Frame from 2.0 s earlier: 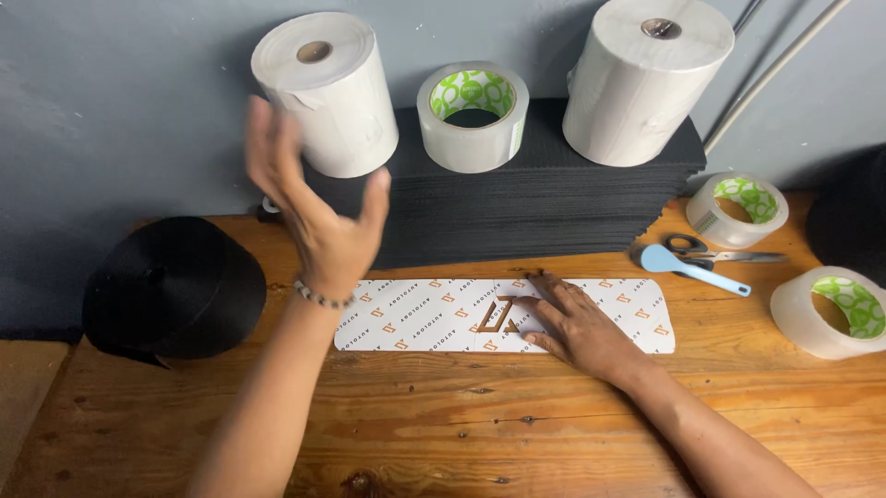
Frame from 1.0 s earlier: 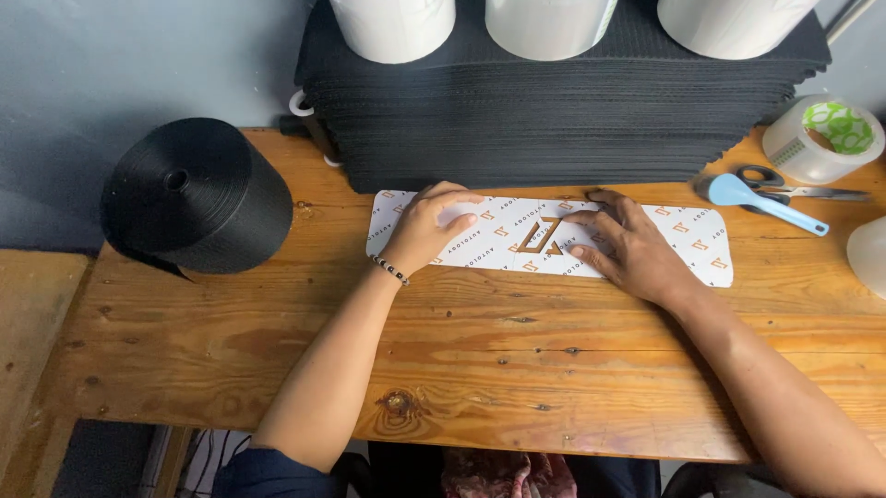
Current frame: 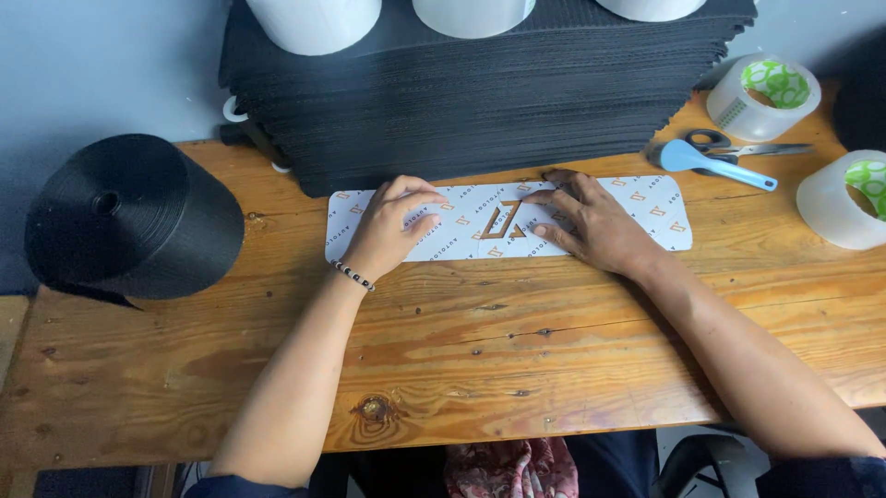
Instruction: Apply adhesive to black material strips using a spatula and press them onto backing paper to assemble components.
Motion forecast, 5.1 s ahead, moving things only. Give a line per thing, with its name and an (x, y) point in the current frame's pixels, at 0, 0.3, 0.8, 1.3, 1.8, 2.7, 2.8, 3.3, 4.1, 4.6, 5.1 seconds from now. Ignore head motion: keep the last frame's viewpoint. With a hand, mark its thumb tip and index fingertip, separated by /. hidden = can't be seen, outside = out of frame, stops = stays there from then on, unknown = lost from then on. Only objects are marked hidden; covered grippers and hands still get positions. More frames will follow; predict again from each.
roll of black fabric strip: (133, 219) (133, 219) (133, 219) (133, 219) (133, 219) (133, 219) (133, 219) (137, 219) (240, 261) (239, 278) (177, 263)
left hand: (437, 216)/(444, 201) (436, 218)/(444, 204) (405, 195)/(419, 186) (388, 171)/(401, 157) (208, 242)/(102, 184) (109, 297)/(42, 273) (118, 298)/(12, 270) (115, 318)/(45, 272) (425, 414)/(427, 389) (484, 246)/(474, 236) (358, 181)/(348, 178)

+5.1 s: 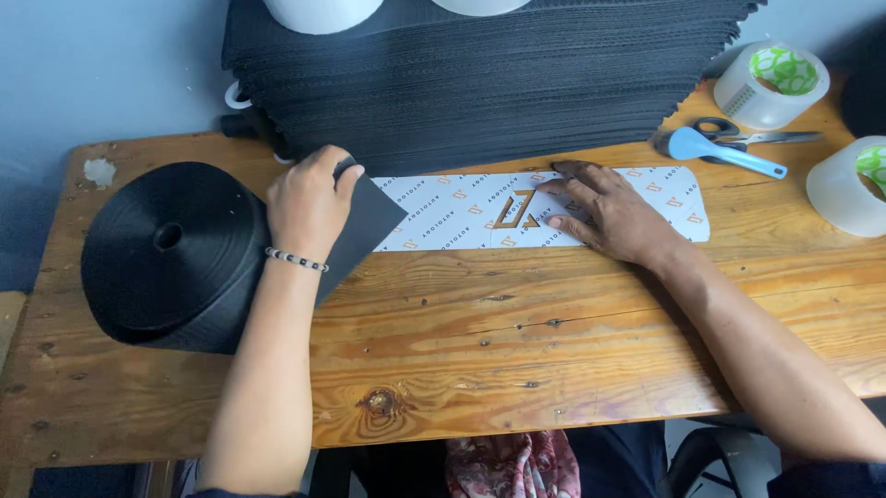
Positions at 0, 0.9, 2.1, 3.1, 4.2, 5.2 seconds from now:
roll of black fabric strip: (177, 255) (187, 249) (240, 218) (274, 187) (240, 250) (205, 207)
white printed backing paper strip: (522, 209) (521, 223) (568, 214) (564, 237) (518, 220) (522, 212)
left hand: (362, 172)/(351, 170) (463, 254)/(497, 228) (556, 231)/(565, 215) (566, 234)/(577, 232) (299, 197)/(317, 154) (356, 225)/(360, 226)
right hand: (549, 220)/(547, 189) (545, 236)/(546, 173) (590, 210)/(578, 200) (653, 202)/(655, 195) (670, 181)/(668, 172) (688, 185)/(701, 173)

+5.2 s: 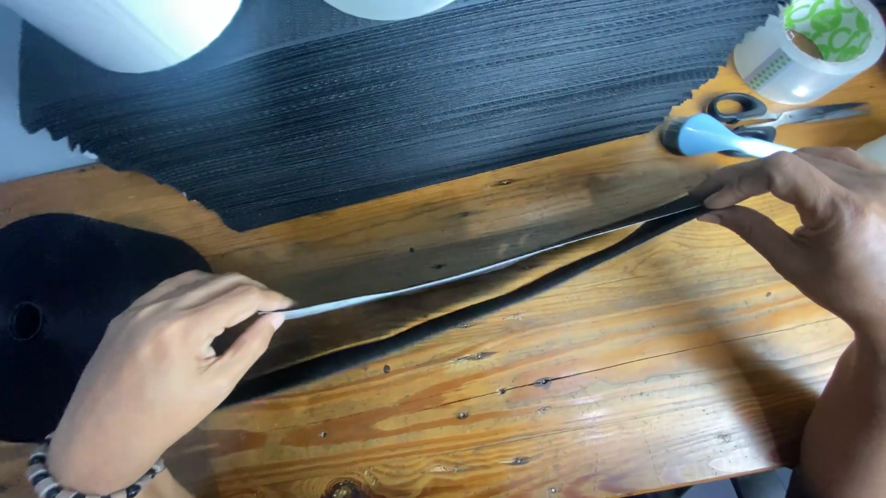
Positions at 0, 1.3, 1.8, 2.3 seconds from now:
roll of black fabric strip: (76, 297) (60, 306) (77, 304) (122, 256)
white printed backing paper strip: (491, 266) (497, 223) (511, 233) (501, 222)
left hand: (272, 315)/(279, 313) (256, 322)/(237, 302) (258, 316)/(230, 302) (246, 311)/(225, 288)

